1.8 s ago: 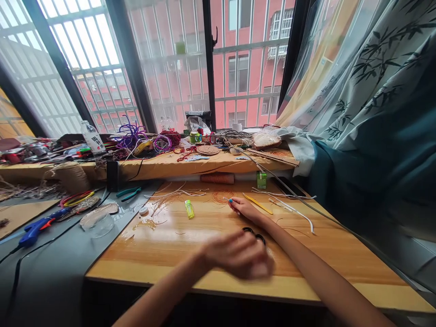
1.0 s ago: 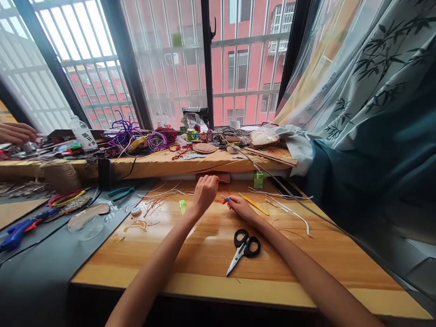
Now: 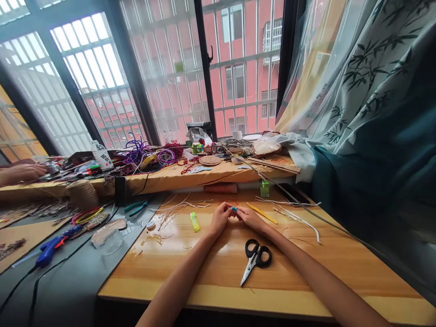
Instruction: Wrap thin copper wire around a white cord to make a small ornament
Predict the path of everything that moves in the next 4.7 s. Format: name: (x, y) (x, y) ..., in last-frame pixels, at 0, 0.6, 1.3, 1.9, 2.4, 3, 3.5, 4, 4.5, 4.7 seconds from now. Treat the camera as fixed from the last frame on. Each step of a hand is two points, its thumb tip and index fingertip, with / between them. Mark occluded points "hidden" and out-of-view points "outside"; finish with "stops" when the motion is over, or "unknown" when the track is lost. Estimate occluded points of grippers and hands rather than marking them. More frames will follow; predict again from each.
left hand: (233, 208)/(233, 210) (236, 210)/(237, 209) (235, 211)/(235, 214) (238, 215)/(239, 216) (235, 211)/(233, 214) (237, 214)/(238, 216) (236, 210)/(235, 213) (239, 215)/(242, 216) (234, 213)/(233, 214) (235, 211)/(234, 213)
right hand: (234, 209)/(235, 217) (236, 204)/(238, 214) (236, 211)/(244, 219) (243, 205)/(246, 214) (239, 210)/(240, 220) (241, 208)/(245, 217) (239, 209)/(239, 218) (243, 204)/(245, 215) (237, 212)/(240, 222) (238, 209)/(240, 218)

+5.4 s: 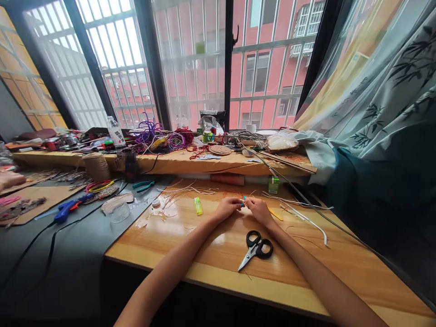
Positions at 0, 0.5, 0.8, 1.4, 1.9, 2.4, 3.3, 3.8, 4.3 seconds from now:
left hand: (242, 207)/(245, 206) (239, 205)/(245, 205) (240, 202)/(244, 204) (238, 198)/(240, 201) (244, 207)/(247, 207) stops

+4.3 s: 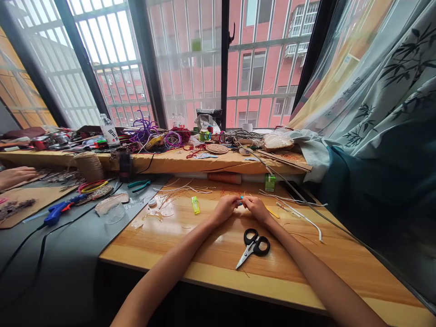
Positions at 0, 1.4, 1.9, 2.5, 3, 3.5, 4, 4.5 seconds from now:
white cord wrapped with thin copper wire: (243, 199) (237, 192) (240, 198) (246, 192) (235, 199) (244, 189) (252, 202) (246, 192)
left hand: (240, 203)/(243, 205) (233, 195)/(235, 197) (237, 202)/(238, 204) (237, 194)/(240, 194) (234, 198)/(235, 199) (239, 202)/(240, 204) (245, 203)/(248, 204) (238, 194)/(240, 195)
right hand: (243, 197)/(246, 208) (238, 203)/(240, 208) (242, 196)/(241, 200) (242, 198)/(242, 201) (237, 203)/(237, 207) (244, 193)/(245, 198) (248, 198)/(252, 204) (244, 197)/(243, 203)

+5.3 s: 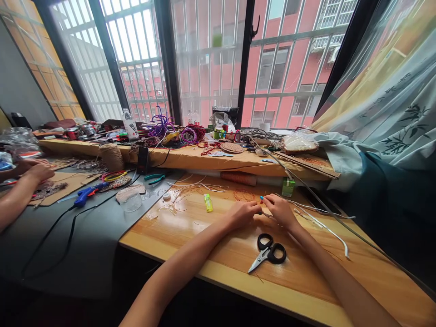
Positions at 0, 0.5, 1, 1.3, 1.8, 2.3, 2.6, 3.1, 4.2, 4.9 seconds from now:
white cord wrapped with thin copper wire: (262, 203) (272, 205) (257, 193) (251, 200) (260, 199) (261, 204) stops
left hand: (258, 215)/(260, 214) (261, 206)/(265, 210) (250, 197)/(252, 199) (249, 200)/(250, 202) (256, 207)/(258, 208) (255, 208)/(259, 210) (256, 206)/(260, 206) (257, 203)/(258, 204) stops
right hand: (262, 199)/(262, 205) (267, 201)/(267, 205) (256, 205)/(256, 210) (255, 206)/(256, 209) (262, 198)/(261, 204) (258, 205)/(259, 211) (258, 201)/(261, 210) stops

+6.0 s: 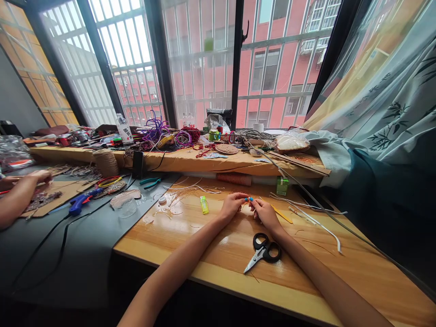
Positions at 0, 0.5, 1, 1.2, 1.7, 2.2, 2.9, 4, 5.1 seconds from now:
white cord wrapped with thin copper wire: (249, 200) (248, 200) (249, 201) (249, 202) (249, 201) (250, 202) (249, 205) (251, 208) (253, 208)
right hand: (251, 199)/(251, 208) (253, 199)/(250, 206) (253, 198)/(251, 206) (253, 199)/(251, 207) (254, 199)/(252, 208) (253, 198)/(254, 200) (250, 201)/(246, 199) (253, 201)/(248, 201) (254, 201)/(249, 203)

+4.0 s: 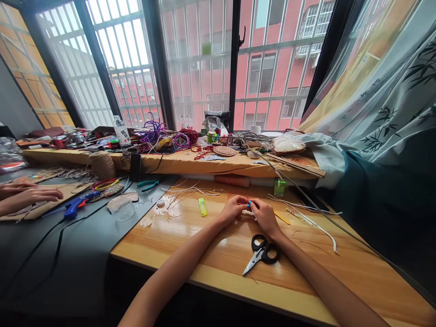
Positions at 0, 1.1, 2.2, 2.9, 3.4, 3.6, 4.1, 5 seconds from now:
left hand: (249, 206)/(249, 203) (247, 207)/(250, 204) (248, 207)/(248, 205) (247, 209)/(251, 206) (246, 210)/(251, 208) (247, 211)/(251, 211) (248, 213)/(252, 212) (245, 203)/(247, 204)

